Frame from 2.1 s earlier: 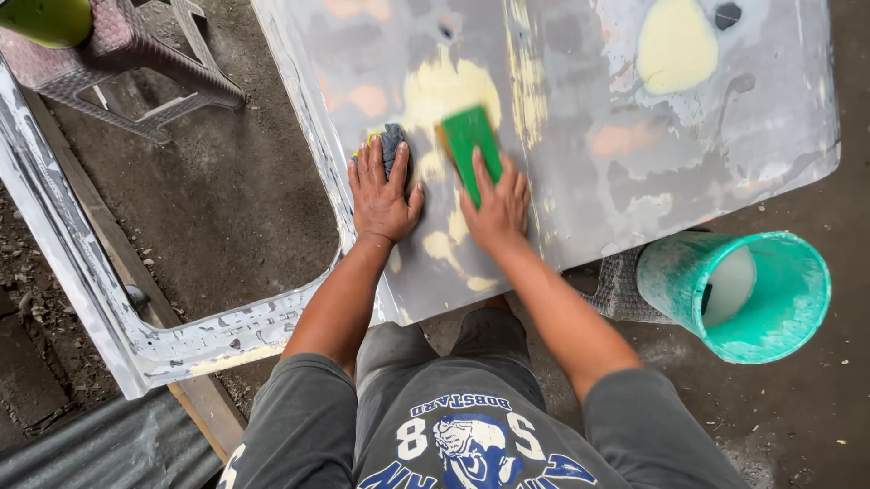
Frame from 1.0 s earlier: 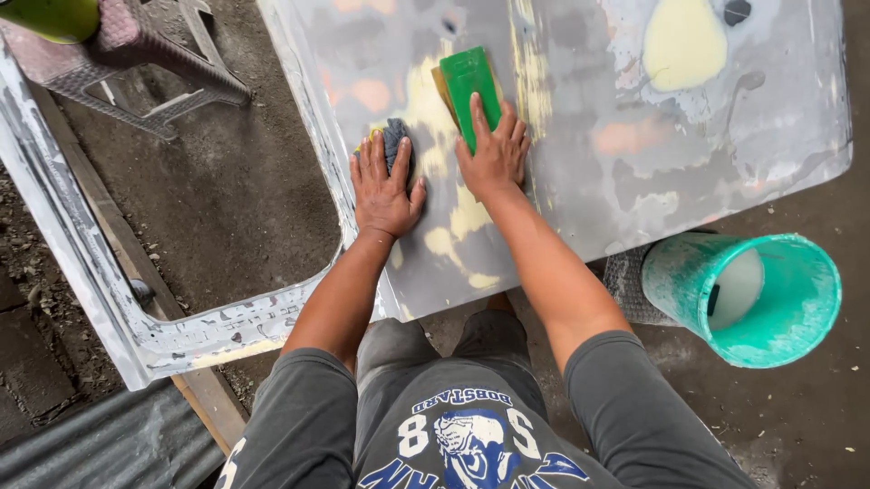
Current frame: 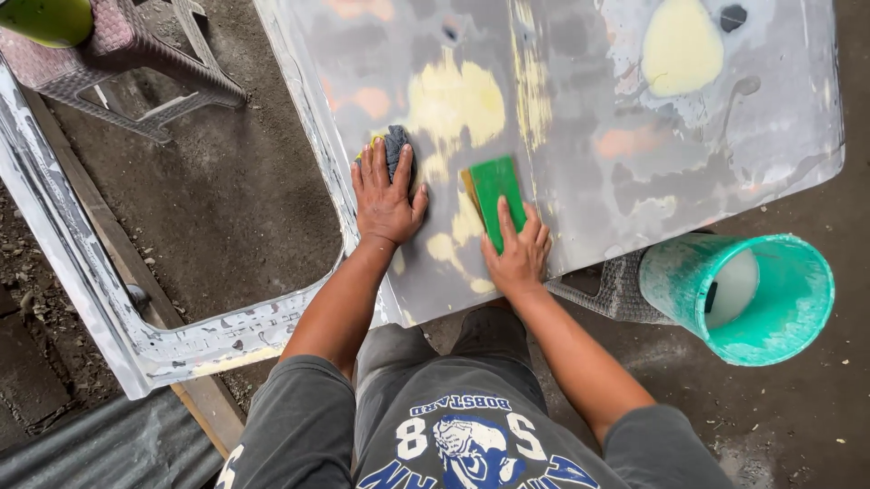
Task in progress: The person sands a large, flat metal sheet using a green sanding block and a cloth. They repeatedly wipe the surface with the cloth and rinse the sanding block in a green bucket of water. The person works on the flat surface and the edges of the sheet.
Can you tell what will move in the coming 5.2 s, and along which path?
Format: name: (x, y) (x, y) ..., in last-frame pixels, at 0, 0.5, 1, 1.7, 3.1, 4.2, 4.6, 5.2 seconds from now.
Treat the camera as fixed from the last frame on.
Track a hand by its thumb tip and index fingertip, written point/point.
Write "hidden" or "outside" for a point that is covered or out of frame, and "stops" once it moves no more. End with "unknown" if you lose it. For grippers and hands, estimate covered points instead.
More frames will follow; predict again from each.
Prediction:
green sanding block: (498, 201) (486, 156) (466, 98) (478, 104) (491, 122) (491, 76) (501, 206) (495, 141)
right hand: (485, 240)/(501, 199) (475, 198)/(493, 151) (455, 145)/(473, 97) (465, 153)/(484, 104) (475, 167)/(496, 116) (472, 124)/(494, 72) (491, 242)/(507, 200) (478, 181)/(497, 135)

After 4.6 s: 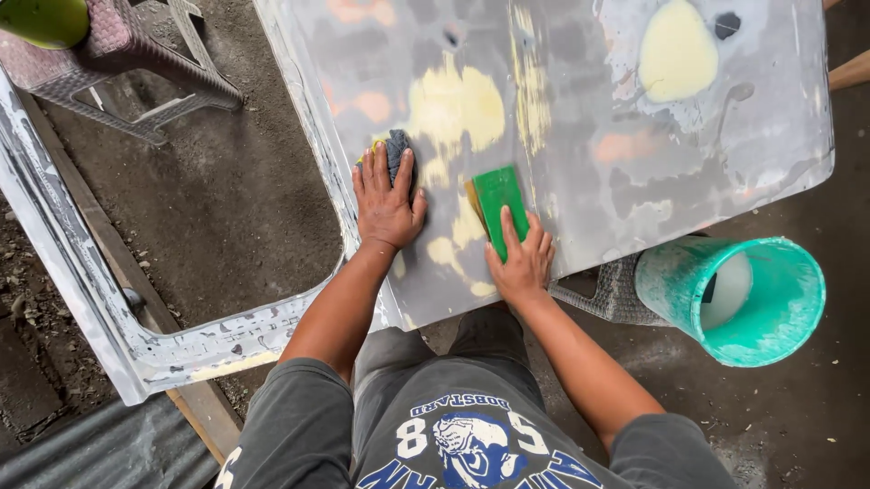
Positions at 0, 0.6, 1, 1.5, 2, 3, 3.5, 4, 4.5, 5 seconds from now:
green sanding block: (499, 211) (493, 146) (487, 74) (476, 102) (478, 173) (466, 119) (469, 99) (478, 184) (468, 177) (473, 232)
gray and yellow cloth: (393, 153) (394, 153) (393, 152) (392, 153) (391, 155) (394, 154) (393, 152) (394, 154) (402, 172) (420, 247)
left hand: (420, 191)/(408, 148) (419, 194)/(408, 151) (421, 194)/(409, 151) (420, 192)/(408, 149) (420, 195)/(407, 153) (418, 193)/(407, 151) (417, 192)/(406, 148) (418, 192)/(408, 148) (421, 207)/(411, 165) (421, 277)/(432, 248)
right hand: (489, 246)/(505, 205) (475, 186)/(495, 140) (468, 122)/(491, 74) (462, 144)/(482, 96) (468, 216)/(483, 173) (453, 164)/(471, 116) (456, 143)/(474, 94) (468, 226)/(481, 182) (459, 218)/(472, 174) (453, 265)/(475, 231)

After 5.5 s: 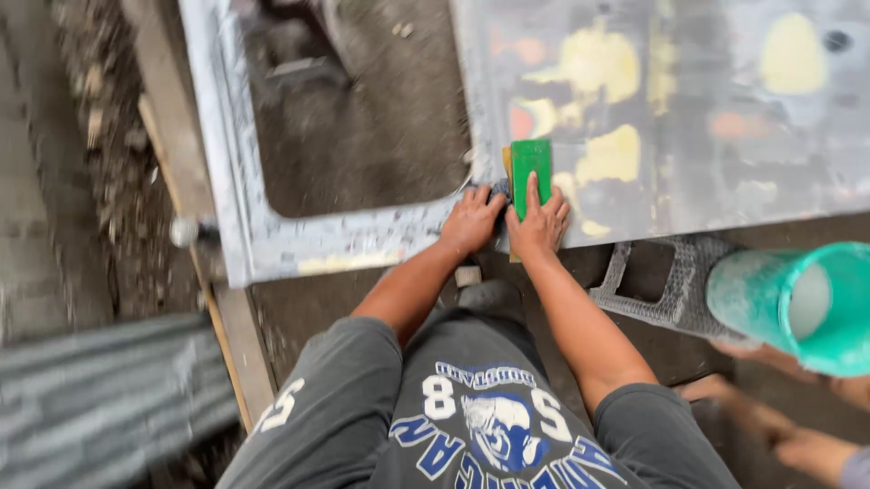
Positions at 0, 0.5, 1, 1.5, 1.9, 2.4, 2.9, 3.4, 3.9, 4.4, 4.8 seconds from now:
green sanding block: (530, 177) (450, 204) (329, 222) (273, 236) (266, 231) (302, 223) (296, 235) (270, 235) (249, 215) (249, 183) (255, 199)
gray and yellow cloth: (492, 194) (397, 225) (268, 249) (236, 249) (236, 248) (252, 240) (225, 246) (222, 243) (221, 239) (225, 243) (226, 231)
left hand: (493, 216)/(501, 198) (400, 249)/(403, 232) (274, 266)/(276, 246) (246, 268)/(237, 243) (251, 265)/(230, 240) (271, 258)/(251, 235) (238, 265)/(228, 242) (238, 264)/(221, 239) (237, 264)/(219, 238) (239, 266)/(222, 240) (238, 255)/(223, 228)
right hand: (510, 209)/(533, 171) (457, 240)/(453, 202) (347, 253)/(327, 222) (291, 264)/(266, 237) (279, 258)/(255, 232) (314, 255)/(298, 223) (309, 267)/(291, 237) (285, 267)/(266, 237) (261, 250)/(248, 216) (264, 214)/(247, 181) (278, 225)/(248, 196)

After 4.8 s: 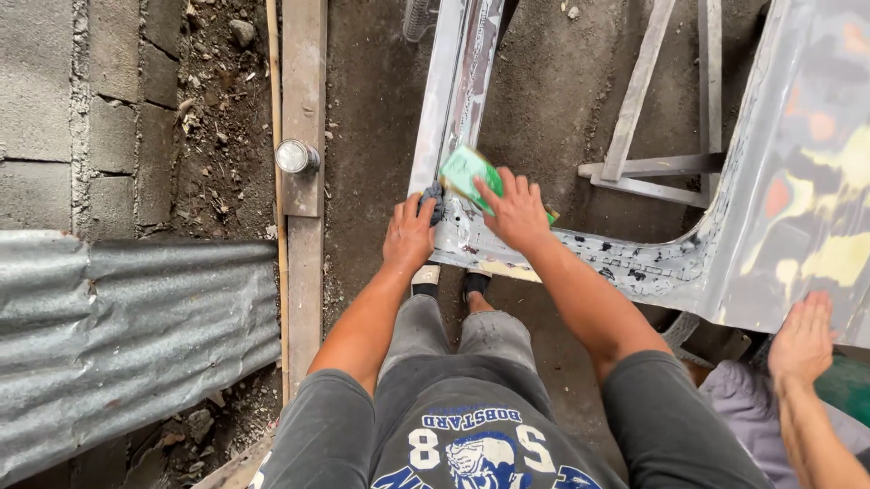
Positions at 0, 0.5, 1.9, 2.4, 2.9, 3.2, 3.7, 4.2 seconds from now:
green sanding block: (478, 183) (482, 184) (485, 161) (492, 207) (492, 196) (494, 209) (499, 230) (486, 192)
right hand: (491, 217)/(476, 179) (488, 220)/(479, 180) (487, 195)/(483, 156) (496, 247)/(488, 207) (494, 236)/(489, 194) (495, 245)/(490, 206) (501, 267)/(496, 227) (487, 228)/(483, 188)

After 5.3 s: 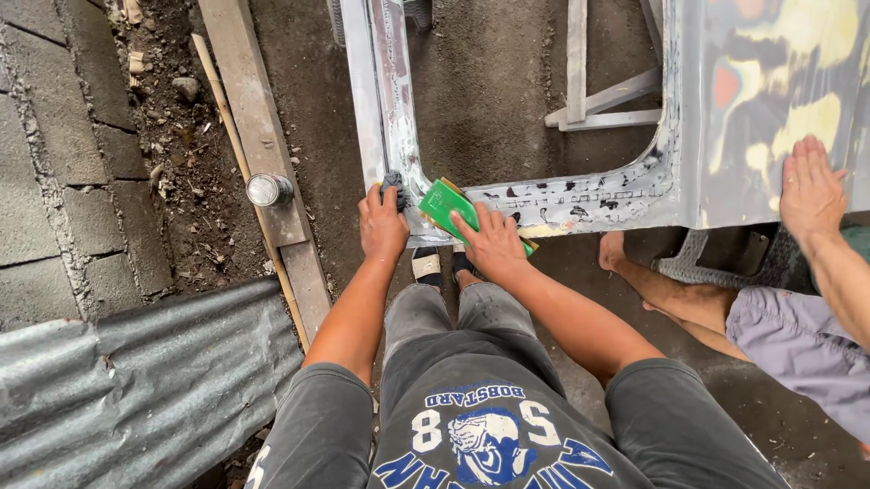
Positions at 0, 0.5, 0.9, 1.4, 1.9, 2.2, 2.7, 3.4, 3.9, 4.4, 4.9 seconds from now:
green sanding block: (458, 213) (450, 204) (432, 186) (445, 201) (452, 214) (430, 190) (430, 193) (485, 203) (536, 196) (745, 171) (779, 191)
gray and yellow cloth: (393, 190) (392, 190) (391, 191) (392, 193) (392, 193) (392, 195) (393, 199) (429, 196) (485, 200) (687, 158) (745, 174)
left hand: (400, 217)/(395, 190) (399, 217)/(394, 189) (399, 217)/(392, 189) (399, 218)/(393, 190) (399, 220)/(393, 193) (398, 220)/(392, 193) (400, 226)/(392, 197) (440, 204)/(422, 188) (497, 197)/(483, 181) (696, 177)/(683, 150) (749, 203)/(750, 174)
right hand: (471, 248)/(454, 212) (460, 240)/(447, 203) (441, 221)/(426, 184) (456, 239)/(441, 201) (464, 249)/(448, 214) (441, 224)/(424, 186) (442, 229)/(425, 191) (482, 242)/(479, 199) (526, 238)/(537, 195) (713, 208)/(753, 168) (753, 226)/(786, 189)

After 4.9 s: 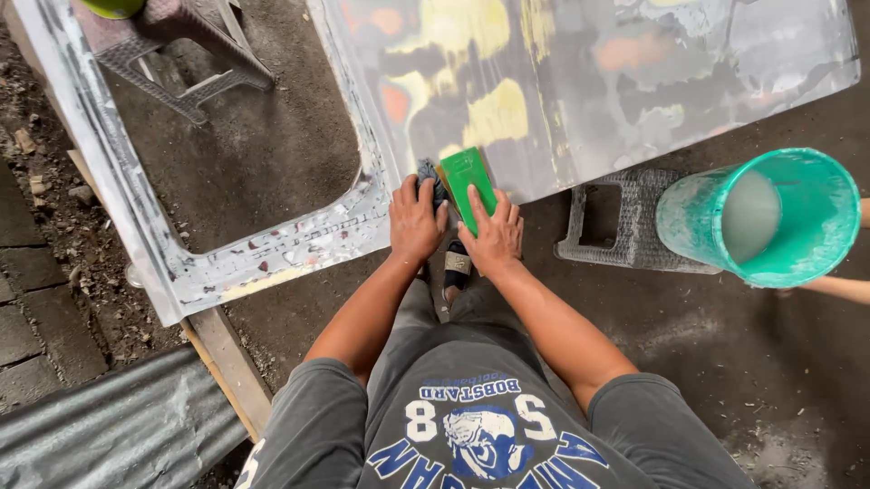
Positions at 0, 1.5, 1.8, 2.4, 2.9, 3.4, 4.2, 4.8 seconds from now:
green sanding block: (470, 189) (467, 100) (479, 155) (485, 158) (489, 81) (505, 87) (520, 96) (524, 102)
gray and yellow cloth: (428, 182) (428, 116) (431, 119) (434, 120) stops
left hand: (446, 207)/(432, 181) (442, 147)/(429, 110) (446, 142)/(430, 104) (442, 148)/(428, 110) (443, 146)/(429, 109) (444, 147)/(430, 107) (446, 152)/(435, 114) (447, 150)/(436, 112)
right hand: (462, 227)/(472, 186) (459, 142)/(471, 94) (468, 197)/(480, 152) (479, 197)/(489, 152) (476, 125)/(491, 76) (493, 129)/(511, 79) (506, 139)/(523, 91) (510, 143)/(529, 96)

